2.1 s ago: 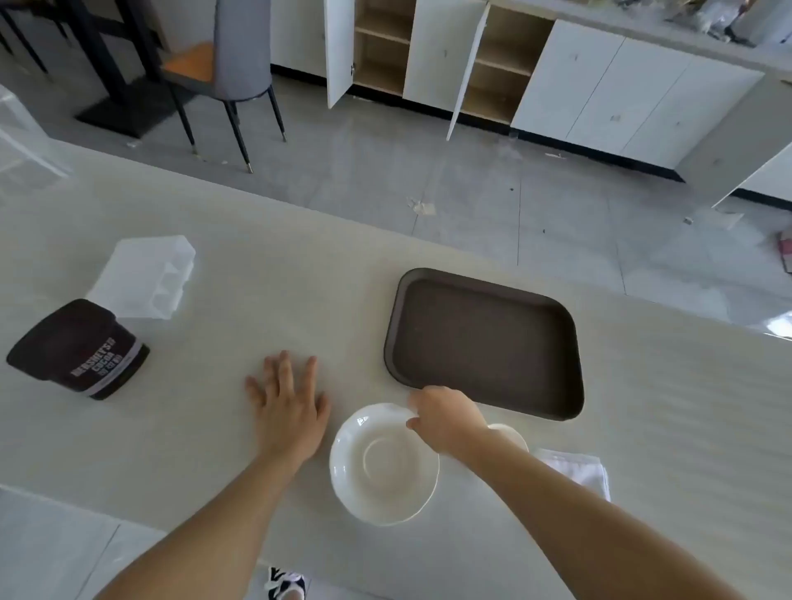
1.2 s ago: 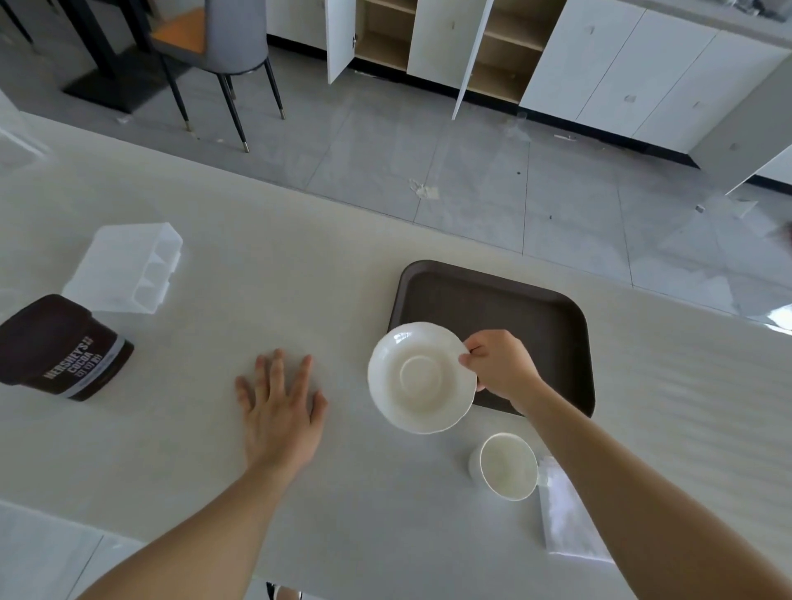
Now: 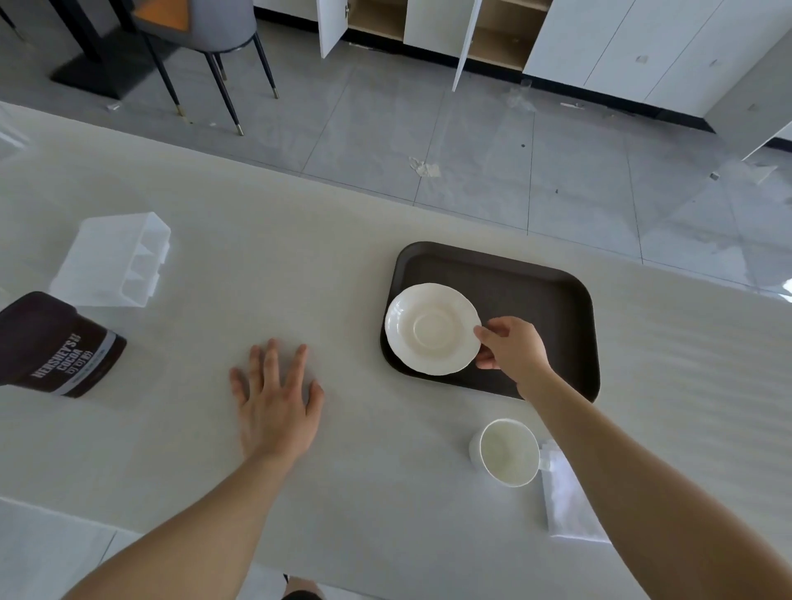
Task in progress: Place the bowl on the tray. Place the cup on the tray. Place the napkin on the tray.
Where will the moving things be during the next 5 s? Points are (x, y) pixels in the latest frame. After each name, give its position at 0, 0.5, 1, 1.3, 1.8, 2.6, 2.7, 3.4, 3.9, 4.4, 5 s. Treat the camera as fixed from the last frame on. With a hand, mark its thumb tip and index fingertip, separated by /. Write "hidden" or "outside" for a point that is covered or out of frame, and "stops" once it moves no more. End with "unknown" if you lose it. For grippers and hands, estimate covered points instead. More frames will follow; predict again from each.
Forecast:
white cup with handle: (506, 452) (506, 452) (513, 445) (527, 367) (520, 334) stops
folded white napkin: (574, 495) (574, 495) (574, 495) (574, 495) (574, 495) (574, 495) (574, 495) (574, 495) (580, 492) (666, 409) (584, 363)
right hand: (484, 333)/(486, 330) (546, 486)/(531, 457) (542, 446)/(529, 438) (555, 378)/(547, 368) (548, 332)/(538, 325) (547, 323)/(532, 309) (559, 327)/(544, 305) (588, 478)/(626, 472) (573, 480)/(584, 482) (657, 400)/(666, 397) (585, 358)/(595, 365)

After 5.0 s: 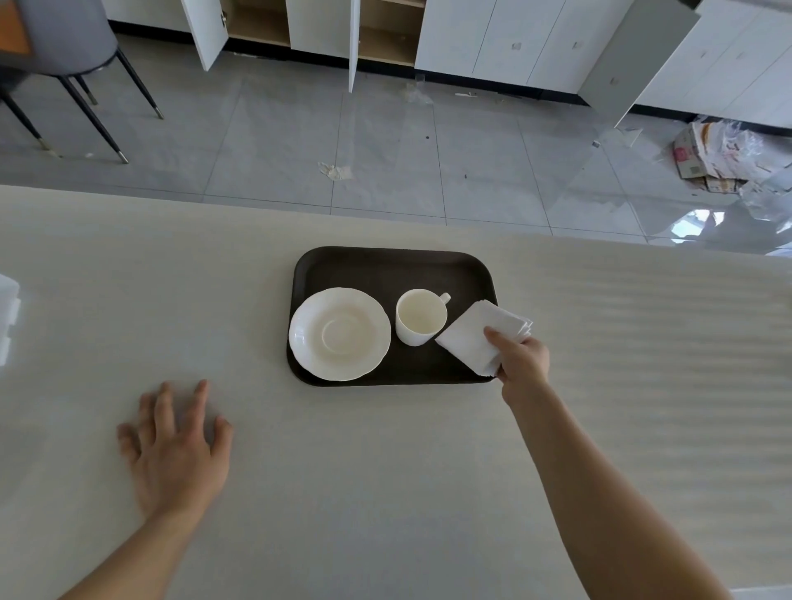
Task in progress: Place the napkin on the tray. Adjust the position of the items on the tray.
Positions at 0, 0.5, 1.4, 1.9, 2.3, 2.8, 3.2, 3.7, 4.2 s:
white shallow bowl: (339, 334) (339, 334) (339, 334) (341, 334) (342, 331) (342, 307) (340, 288) (338, 280) (337, 280)
folded white napkin: (483, 336) (477, 339) (461, 339) stops
right hand: (487, 331)/(497, 336) (500, 360)/(502, 356) (404, 274)/(402, 267) (354, 291)/(356, 284) (361, 288)/(361, 293) (372, 274)/(372, 277) (382, 269)/(381, 271) (384, 275)/(386, 274) (384, 283)/(384, 275)

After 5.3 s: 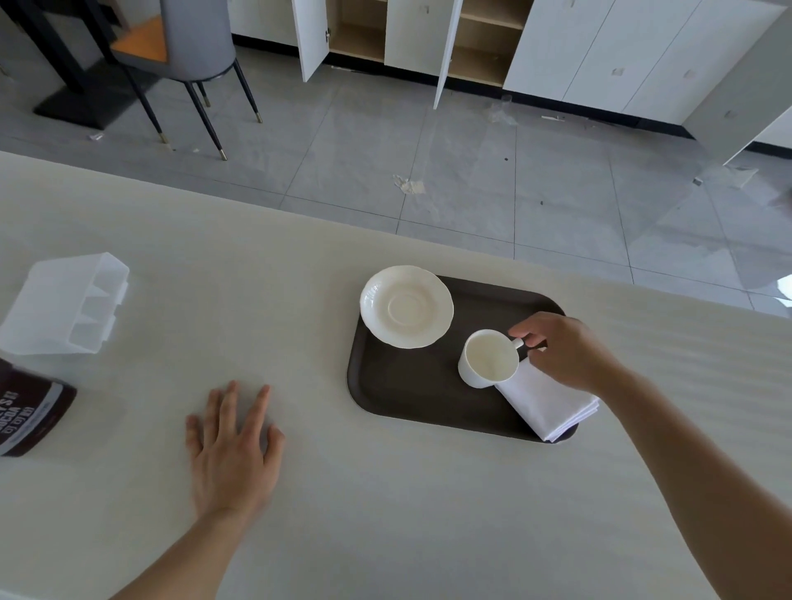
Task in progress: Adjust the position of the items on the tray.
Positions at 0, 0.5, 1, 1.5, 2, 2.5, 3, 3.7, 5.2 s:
white cup with handle: (489, 359) (490, 359) (491, 342) (504, 326) (493, 312) (489, 314) stops
folded white napkin: (548, 396) (548, 396) (548, 396) (548, 396) (548, 396) (548, 396) (548, 396) (548, 396) (587, 386)
left hand: (269, 431)/(260, 394) (270, 432)/(261, 393) (270, 431)/(261, 393) (270, 431)/(261, 393) (271, 431)/(261, 393) (271, 432)/(261, 394) (271, 432)/(261, 393) (270, 432)/(260, 394) (525, 425)/(537, 412)
right hand: (541, 352)/(513, 340) (523, 351)/(512, 347) (526, 352)/(522, 352) (516, 348)/(518, 364) (489, 331)/(491, 346) (483, 333)/(488, 347) (479, 332)/(485, 345) (477, 339)/(491, 350) (584, 394)/(592, 399)

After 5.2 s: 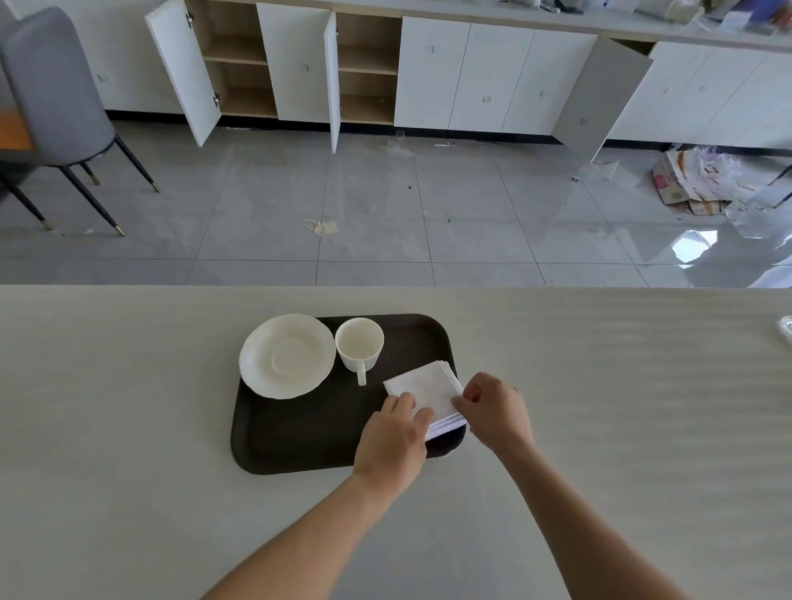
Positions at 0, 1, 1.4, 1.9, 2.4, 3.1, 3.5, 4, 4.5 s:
folded white napkin: (426, 398) (420, 396) (421, 392) (423, 374) (422, 354) (418, 344) stops
left hand: (412, 445)/(420, 429) (389, 441)/(396, 431) (386, 443)/(394, 439) (379, 432)/(391, 425) (379, 420)/(393, 408) (387, 405)/(397, 393) (391, 405)/(399, 393) (417, 396)/(418, 365) (428, 407)/(419, 360)
right hand: (461, 400)/(467, 403) (448, 427)/(453, 399) (445, 429)/(444, 414) (443, 408)/(442, 398) (439, 389)/(438, 378) (439, 377)/(434, 370) (438, 376)/(434, 370) (432, 380)/(432, 373) (431, 357)/(429, 326)

